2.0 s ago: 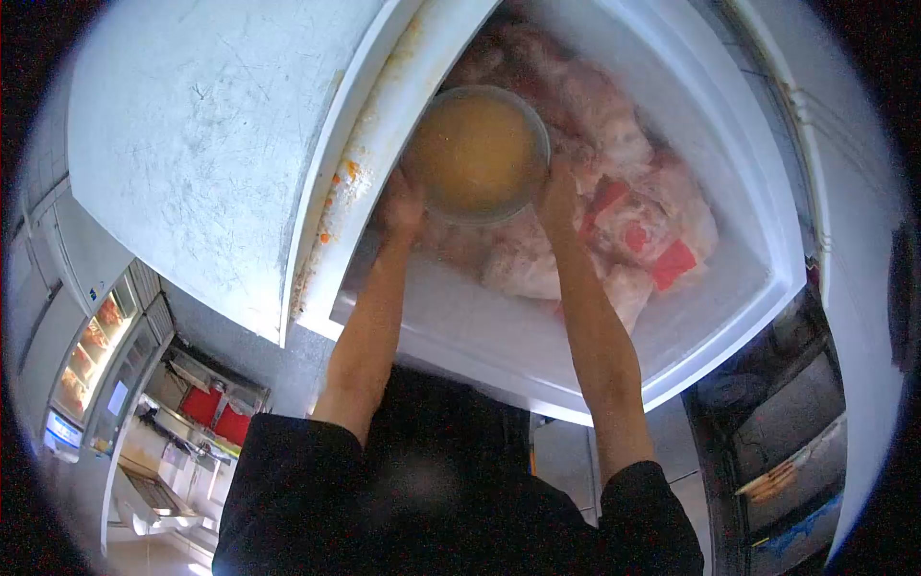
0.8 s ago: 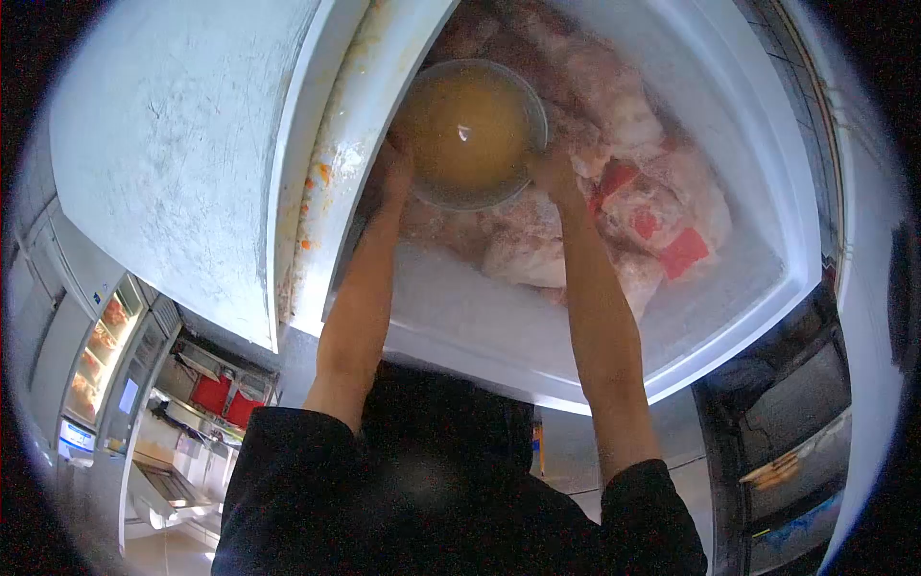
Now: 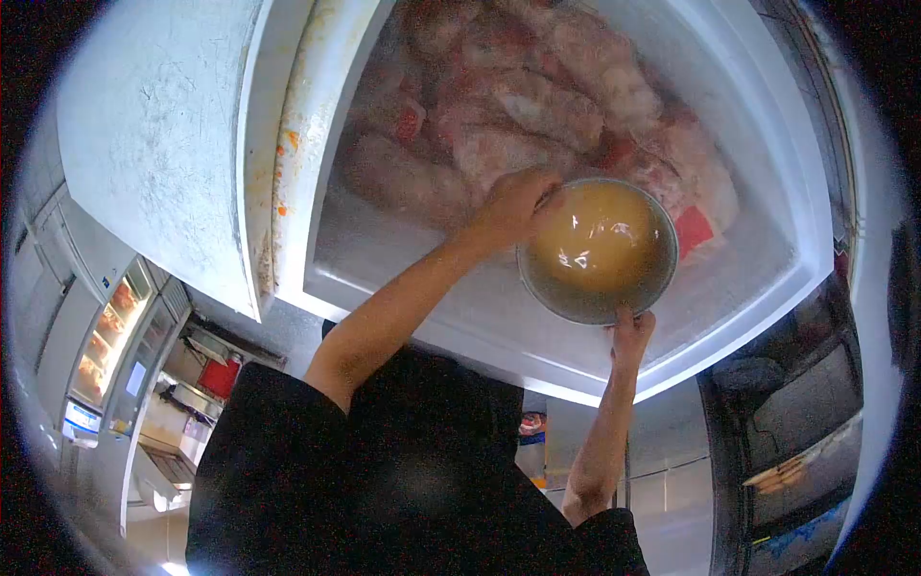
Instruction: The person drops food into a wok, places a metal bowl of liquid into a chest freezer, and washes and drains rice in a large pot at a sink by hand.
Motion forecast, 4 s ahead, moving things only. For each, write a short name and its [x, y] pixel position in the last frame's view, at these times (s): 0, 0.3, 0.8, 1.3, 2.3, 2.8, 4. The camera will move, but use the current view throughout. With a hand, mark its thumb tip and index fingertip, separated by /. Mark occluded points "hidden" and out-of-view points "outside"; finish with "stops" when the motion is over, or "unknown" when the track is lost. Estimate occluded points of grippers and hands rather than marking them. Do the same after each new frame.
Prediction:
metal bowl of yellow liquid: [597, 251] [584, 250] [566, 236] [574, 237] [575, 239] [571, 231] [495, 142]
orange-tinted frozen meat pack: [443, 23] [443, 23] [443, 23] [443, 23] [441, 38] [442, 88] [454, 79]
left hand: [562, 197]/[553, 184] [518, 156]/[513, 144] [448, 111]/[441, 103] [441, 92]/[428, 86] [439, 47]/[439, 41] [434, 127]/[411, 95] [419, 128]/[412, 131]
right hand: [619, 299]/[617, 301] [609, 293]/[607, 298] [599, 278]/[597, 288] [602, 286]/[600, 290] [604, 281]/[602, 292] [602, 276]/[601, 282] [557, 187]/[568, 177]

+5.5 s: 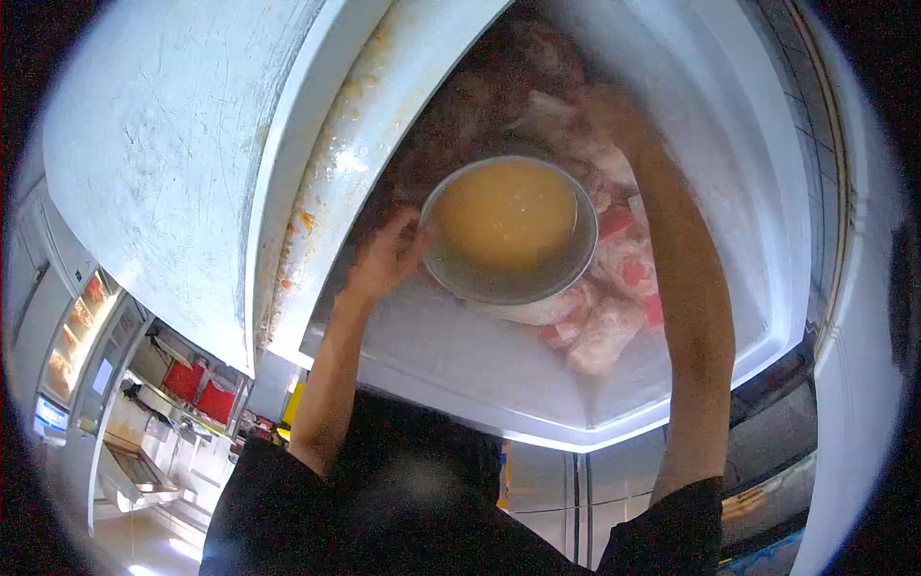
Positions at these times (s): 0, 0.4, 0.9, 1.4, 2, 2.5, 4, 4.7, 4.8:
white chest freezer lid: [875, 238] [875, 238] [875, 238] [875, 238] [875, 238] hidden [831, 392] stops
pale frozen meat pack: [583, 130] [549, 86] [521, 105] [503, 84] stops
left hand: [423, 233]/[418, 218] [425, 235]/[419, 221] [426, 232]/[418, 219] [425, 229]/[412, 208] [406, 356]/[403, 328] unknown
right hand: [564, 128]/[566, 93] [561, 73]/[558, 40] [514, 61]/[525, 36] [600, 216]/[610, 191] [660, 405]/[676, 384] unknown

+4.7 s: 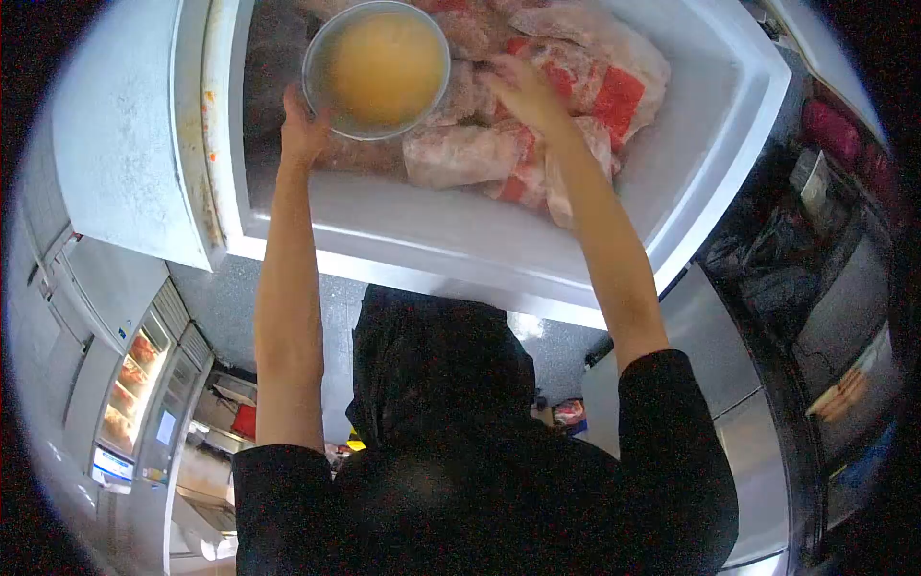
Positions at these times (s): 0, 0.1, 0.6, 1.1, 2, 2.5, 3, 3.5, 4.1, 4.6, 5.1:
metal bowl of yellow liquid: [377, 69] [375, 69] [373, 71] [374, 72] [377, 68] [485, 111] [579, 166] [596, 183] [585, 176] [580, 174] [571, 170]
long pale frozen meat pack: [578, 176] [572, 174] [563, 168] [536, 87] outside stops
left hand: [330, 103]/[298, 83] [328, 106]/[295, 86] [339, 118]/[321, 99] [337, 118]/[318, 102] [319, 101]/[305, 83] [400, 107]/[400, 80] [549, 127]/[559, 104] [575, 141]/[592, 119] [543, 134]/[557, 114] unknown
right hand: [487, 77]/[494, 60] [548, 110]/[571, 89] [562, 158]/[595, 131] [544, 66]/[551, 39] [426, 25]/[437, 17] [566, 115]/[574, 103] [626, 208]/[633, 204] [634, 224]/[642, 215] unknown

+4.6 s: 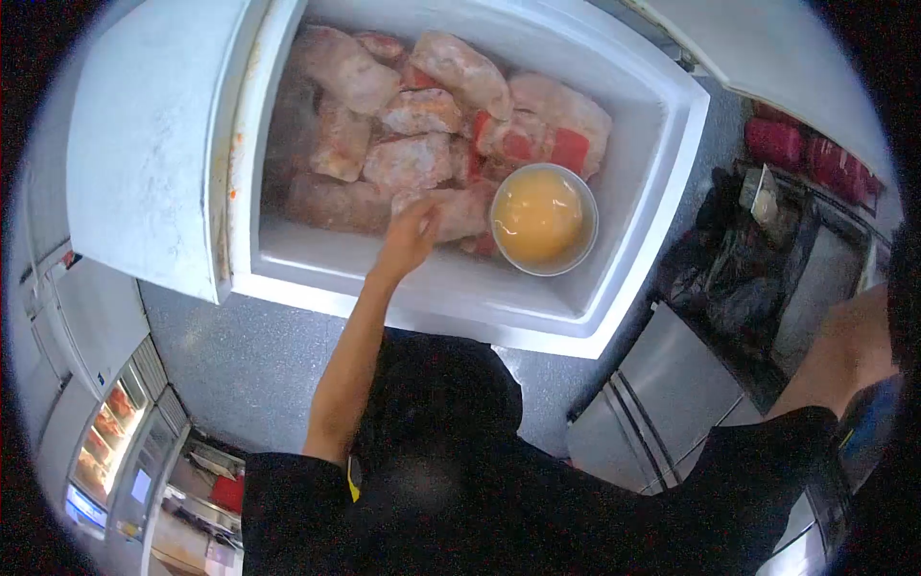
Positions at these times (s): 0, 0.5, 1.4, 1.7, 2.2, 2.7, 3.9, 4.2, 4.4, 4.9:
metal bowl of yellow liquid: [544, 219] [536, 217] [530, 240] [533, 236] [541, 218] [544, 216] stops
frozen meat pack with red label: [532, 143] [532, 143] [532, 143] [532, 143] [542, 148] [541, 149] [547, 127] [556, 104] stops

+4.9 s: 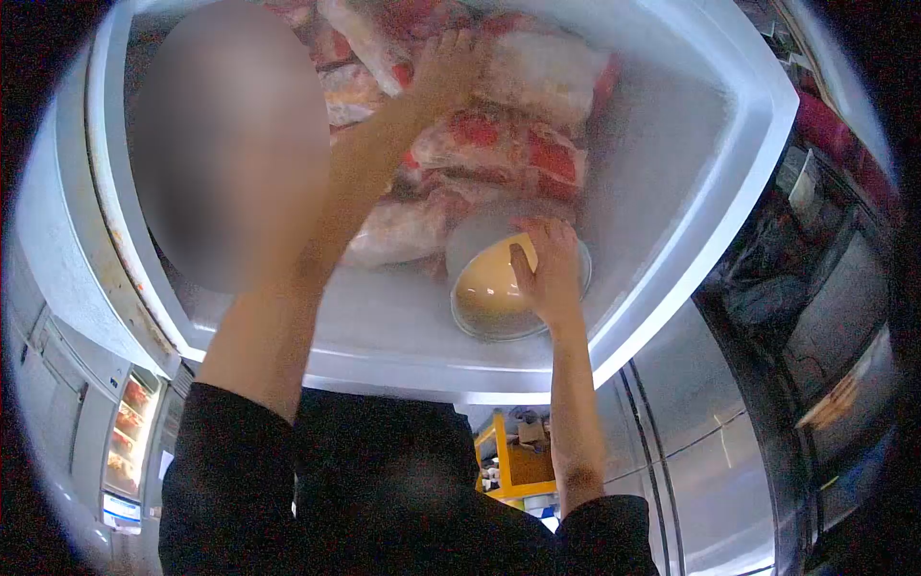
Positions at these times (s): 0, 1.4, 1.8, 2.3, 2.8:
pale frozen meat pack: [244, 69] [244, 69] [244, 69] [244, 69] [263, 79]
large pale frozen meat pack: [537, 72] [495, 37] stops
frozen meat pack with red ends: hidden [574, 130] [609, 117] stops
left hand: [473, 75]/[487, 34] [543, 164]/[537, 107] [446, 95]/[459, 65] [379, 111]/[361, 68] [232, 65]/[242, 66]

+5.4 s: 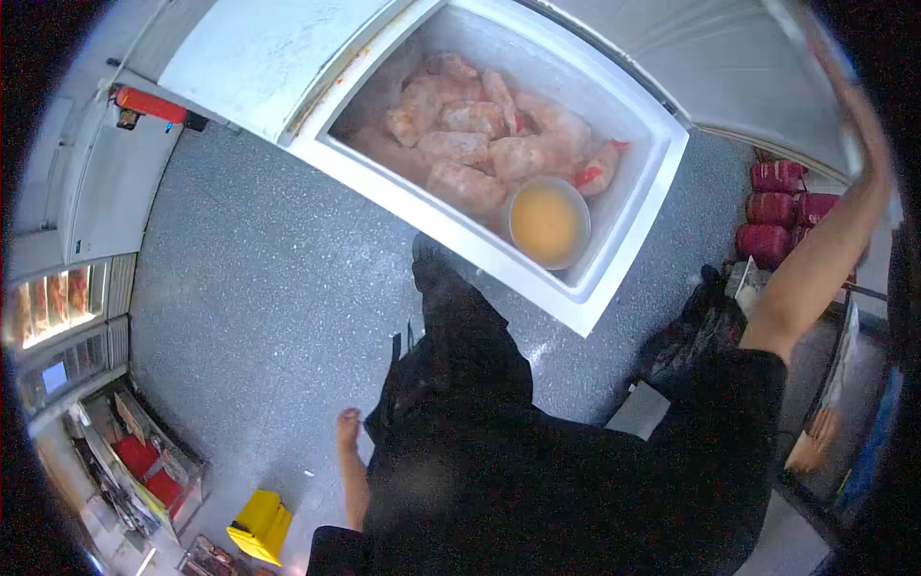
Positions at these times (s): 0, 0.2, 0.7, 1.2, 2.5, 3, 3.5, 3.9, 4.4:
white chest freezer lid: [748, 79] [682, 130] [583, 161] [671, 186] hidden hidden hidden hidden hidden
left hand: [359, 410]/[356, 407] [415, 439]/[416, 434] [452, 453]/[447, 449] [602, 364]/[598, 366] [751, 104]/[747, 104] [753, 45]/[748, 45] [743, 2]/[741, 2] outside outside

